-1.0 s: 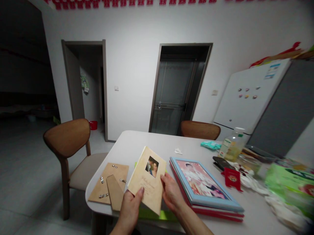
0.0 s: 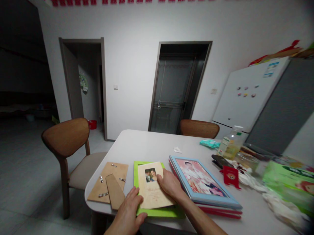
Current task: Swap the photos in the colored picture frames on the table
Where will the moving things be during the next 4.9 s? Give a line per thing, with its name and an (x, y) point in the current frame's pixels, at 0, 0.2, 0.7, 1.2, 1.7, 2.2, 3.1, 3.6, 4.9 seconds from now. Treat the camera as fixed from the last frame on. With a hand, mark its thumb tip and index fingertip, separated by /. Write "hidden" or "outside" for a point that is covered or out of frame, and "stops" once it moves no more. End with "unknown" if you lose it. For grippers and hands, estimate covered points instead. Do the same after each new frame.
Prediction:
brown backing board with stand: (110, 183) (110, 183) (110, 183) (110, 183) (109, 183) (119, 167) (153, 185) (151, 184) (148, 186)
left hand: (142, 216)/(144, 203) (142, 216)/(144, 203) (113, 209)/(119, 193) (104, 214)/(114, 193) (100, 210)/(106, 191) (115, 188)/(115, 174) (148, 219)/(152, 204) (143, 215)/(145, 199) (145, 222)/(145, 209)
right hand: (159, 174)/(160, 174) (160, 178)/(163, 176) (121, 206)/(124, 190) (115, 215)/(114, 194) (116, 202)/(110, 190) (141, 179)/(131, 173) (172, 190)/(166, 184) (166, 203)/(161, 191) (159, 201)/(154, 194)

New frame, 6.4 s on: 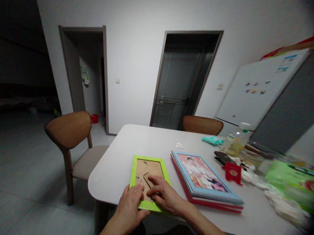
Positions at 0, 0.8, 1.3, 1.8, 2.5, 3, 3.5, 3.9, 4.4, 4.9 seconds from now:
right hand: (155, 196)/(147, 197) (157, 202)/(147, 201) (152, 198)/(146, 199) (151, 200)/(149, 200) (152, 196)/(150, 198) (159, 202)/(153, 205) (143, 177)/(141, 179) (142, 180)/(139, 181) (167, 182)/(162, 182) (166, 176)/(162, 178)

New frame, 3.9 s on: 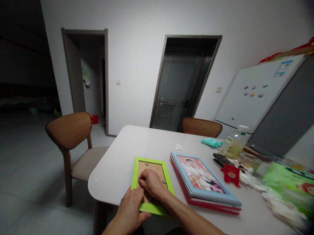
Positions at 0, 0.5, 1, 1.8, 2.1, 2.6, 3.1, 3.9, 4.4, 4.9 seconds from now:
photo with cream printed back: hidden hidden hidden hidden hidden hidden hidden (153, 182) (153, 182) (149, 172)
brown backing board with stand: (151, 182) (151, 182) (151, 182) (151, 182) (151, 182) (153, 182) (153, 182) (124, 173) (114, 177) (109, 177)
lime green picture frame: (152, 184) (153, 185) (153, 183) (153, 184) (153, 185) (153, 184) (153, 184) (155, 184) (153, 183) (152, 177)
left hand: (147, 217)/(147, 201) (146, 213)/(147, 192) (147, 213)/(147, 190) (148, 213)/(147, 196) (149, 215)/(148, 191) (148, 212)/(149, 191) (145, 211)/(148, 189) (115, 173)/(114, 168) (105, 173)/(105, 168) (162, 191)/(164, 176)
right hand: (142, 181)/(139, 182) (166, 183)/(162, 183) (165, 177)/(161, 180) (140, 178)/(140, 180) (145, 175)/(142, 172) (154, 197)/(148, 198) (152, 194)/(151, 178) (163, 179)/(162, 172) (170, 184)/(168, 170) (163, 172)/(168, 159)

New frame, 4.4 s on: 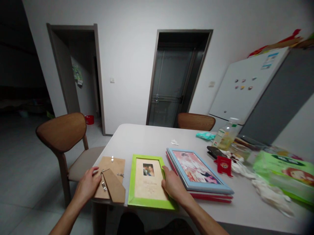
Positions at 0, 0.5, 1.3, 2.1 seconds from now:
photo with cream printed back: (149, 179) (146, 170) (130, 176) (130, 176)
brown backing board with stand: (109, 178) (103, 179) stops
lime green picture frame: (150, 181) (148, 175) (151, 181) (150, 180)
left hand: (101, 174)/(100, 169) (158, 188)/(160, 172) (116, 183)/(115, 173) (126, 194)/(129, 181)
right hand: (167, 180)/(164, 167) (158, 169)/(164, 155) (166, 179)/(163, 168) (144, 177)/(143, 167)

